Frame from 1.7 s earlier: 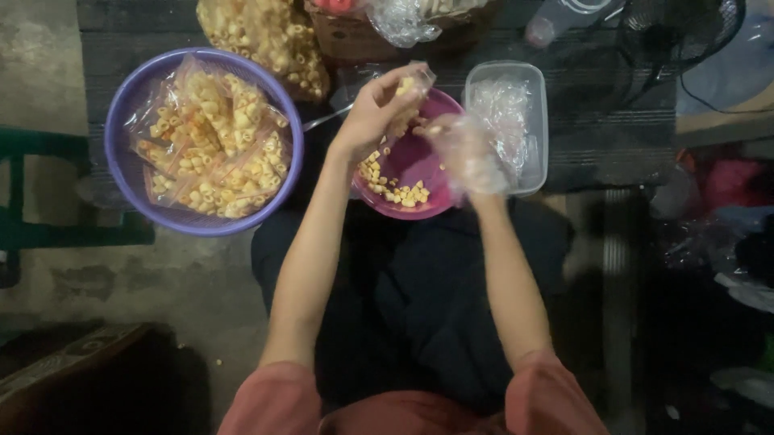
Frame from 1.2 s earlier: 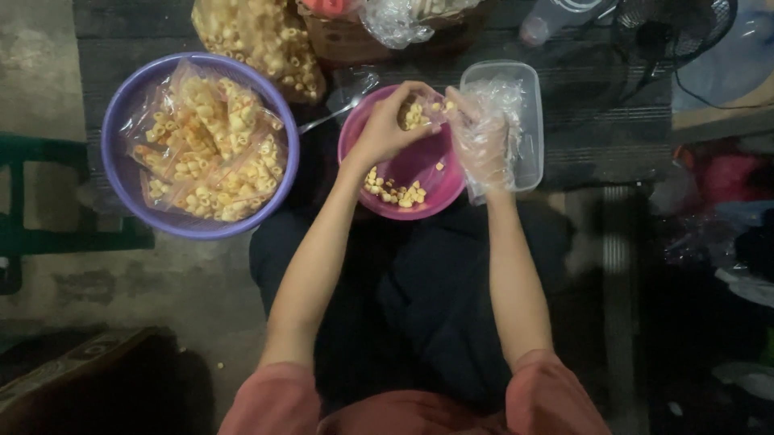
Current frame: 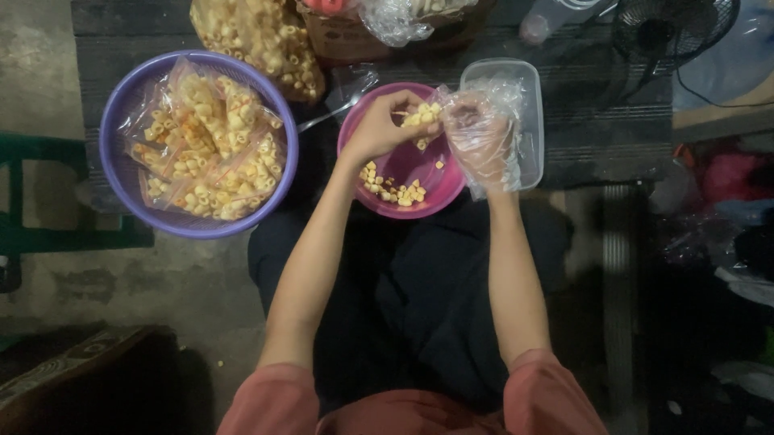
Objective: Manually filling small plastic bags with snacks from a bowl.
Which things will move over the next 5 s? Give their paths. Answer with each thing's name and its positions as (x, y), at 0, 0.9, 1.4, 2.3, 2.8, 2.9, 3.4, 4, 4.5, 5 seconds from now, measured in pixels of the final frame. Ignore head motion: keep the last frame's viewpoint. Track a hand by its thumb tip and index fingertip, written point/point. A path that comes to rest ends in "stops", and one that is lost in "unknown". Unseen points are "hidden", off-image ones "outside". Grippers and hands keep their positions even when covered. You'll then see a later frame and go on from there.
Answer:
small clear zip bag of snacks: (424, 116) (428, 116) (422, 131) (397, 95) (398, 97) (398, 97) (412, 95) (426, 118) stops
left hand: (434, 132)/(429, 107) (430, 116)/(430, 106) (430, 139)/(428, 137) (370, 65)/(418, 62) (363, 62)/(420, 62) (366, 61)/(420, 59) (410, 85)/(429, 74) (426, 106)/(438, 98) (424, 110)/(435, 97) (429, 109)/(438, 91)
right hand: (449, 123)/(453, 111) (443, 110)/(447, 111) (438, 128)/(439, 111) (389, 176)/(381, 171) (391, 177)/(386, 179) (393, 175)/(391, 175) (458, 110)/(467, 92) (446, 110)/(459, 101) (452, 102)/(447, 102) (432, 124)/(434, 111)

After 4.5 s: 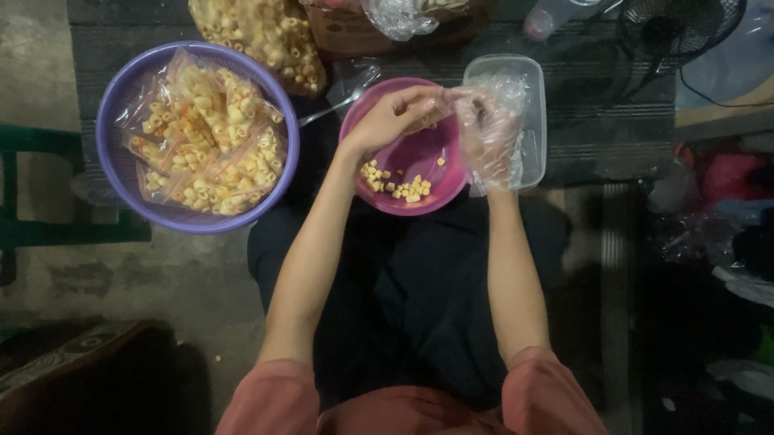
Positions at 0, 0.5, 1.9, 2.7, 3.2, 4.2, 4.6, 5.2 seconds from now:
small clear zip bag of snacks: (428, 112) (425, 115) (401, 94) (404, 85) (406, 87) (400, 87) (401, 86) (416, 93)
left hand: (426, 104)/(438, 91) (431, 103)/(441, 85) (378, 55)/(419, 47) (398, 68)/(418, 54) (412, 84)/(417, 57) (396, 70)/(415, 59) (399, 69)/(415, 59) (426, 103)/(429, 67)
right hand: (457, 97)/(451, 96) (435, 119)/(437, 105) (436, 171)/(435, 170) (400, 169)/(405, 162) (395, 163)/(389, 158) (405, 150)/(408, 141) (394, 165)/(389, 165) (447, 117)/(451, 107)

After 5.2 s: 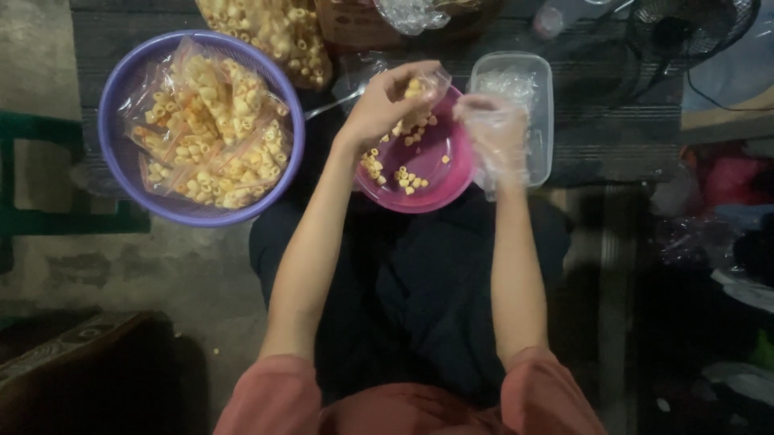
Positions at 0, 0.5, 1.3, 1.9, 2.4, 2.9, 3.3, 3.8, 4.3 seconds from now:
small clear zip bag of snacks: (422, 89) (428, 107) (430, 110) (417, 102) (408, 88) stops
left hand: (432, 100)/(436, 63) (446, 127)/(448, 81) (436, 132)/(437, 104) (407, 71)/(435, 85) (390, 56)/(432, 56) (387, 55)/(430, 55) (393, 59)/(433, 59) stops
right hand: (452, 115)/(457, 105) (456, 102)/(458, 92) (451, 117)/(458, 106) (466, 101)/(476, 79) (393, 180)/(399, 177) (394, 183)/(390, 168) (385, 176)/(380, 165) (386, 166)/(378, 160) (388, 155)/(392, 155)

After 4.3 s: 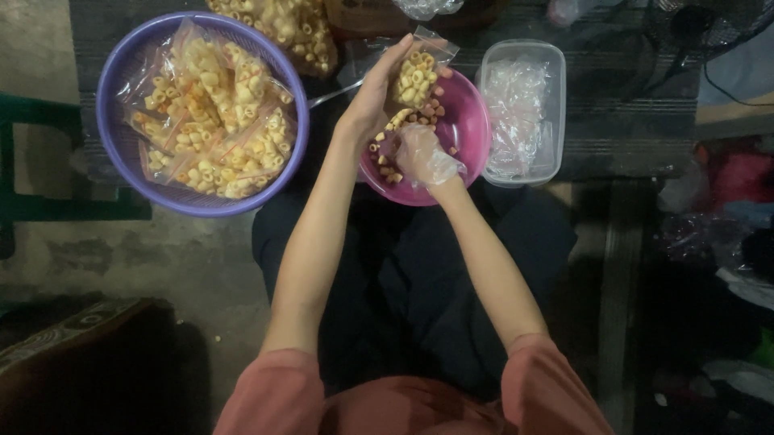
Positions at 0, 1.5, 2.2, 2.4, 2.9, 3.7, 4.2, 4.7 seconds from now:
small clear zip bag of snacks: (418, 74) (445, 100) (441, 96) (446, 96) (448, 101) (445, 108) stops
left hand: (403, 49)/(441, 49) (447, 90)/(461, 87) (453, 112)/(458, 66) (443, 98)/(451, 62) (447, 91)/(454, 80) (449, 102)/(455, 85) stops
right hand: (392, 147)/(397, 147) (472, 95)/(477, 73) (460, 107)/(463, 84) (471, 96)/(474, 83) (465, 101)/(465, 88) (458, 99)/(457, 90) stops

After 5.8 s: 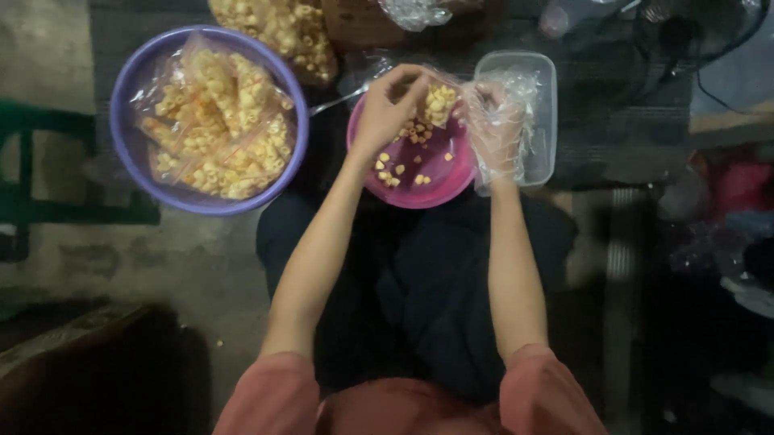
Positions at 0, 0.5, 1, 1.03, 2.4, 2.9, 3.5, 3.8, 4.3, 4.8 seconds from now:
small clear zip bag of snacks: (440, 101) (280, 142) (263, 108) (256, 95) (270, 116) stops
small clear zip bag: hidden hidden hidden hidden (446, 68) (456, 78) (450, 101) (451, 96) (455, 97) (457, 89)
left hand: (426, 83)/(433, 82) (273, 136)/(271, 137) (252, 106)/(230, 103) (257, 101)/(219, 92) (438, 79)/(443, 72) (422, 68)/(442, 56) (432, 80)/(450, 74) (430, 78)/(447, 74) (434, 80)/(449, 75) (437, 80)/(450, 87)
right hand: (463, 103)/(467, 91) (467, 103)/(472, 99) (488, 94)/(486, 97) (492, 95)/(490, 97) (472, 93)/(476, 83) (495, 86)/(484, 93) (484, 94)/(477, 97) (498, 86)/(485, 102) (488, 89)/(482, 91) (447, 107)/(454, 90)

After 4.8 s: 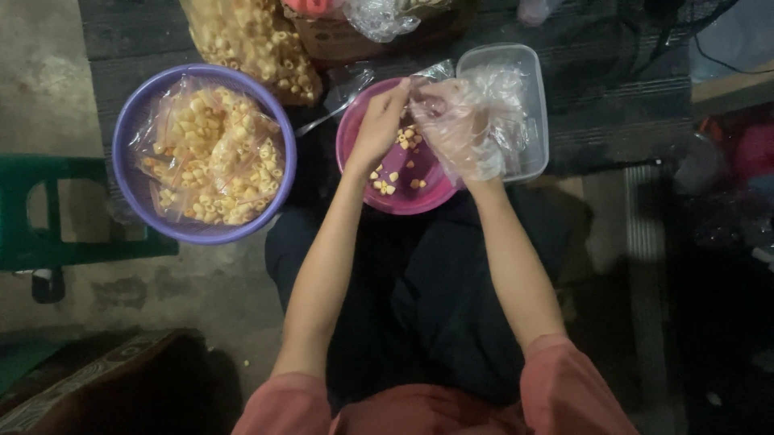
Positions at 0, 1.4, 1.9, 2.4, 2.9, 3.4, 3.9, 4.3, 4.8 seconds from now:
small clear zip bag: (428, 89) (427, 95) (425, 91) (419, 107) (412, 123) (412, 141) (381, 94) (374, 96) (390, 96)
left hand: (407, 84)/(425, 88) (418, 100)/(424, 89) (417, 105)/(420, 82) (427, 133)/(429, 81) (423, 136)/(423, 100) (425, 164)/(429, 137) (405, 96)/(396, 89) (357, 66)/(386, 71) (393, 85)/(396, 68)
right hand: (419, 109)/(423, 92) (423, 98)/(421, 99) (428, 99)/(427, 97) (430, 110)/(431, 100) (409, 122)/(414, 120) (413, 140)/(435, 152) (448, 88)/(433, 88) (403, 157)/(408, 135) (407, 151)/(404, 146)

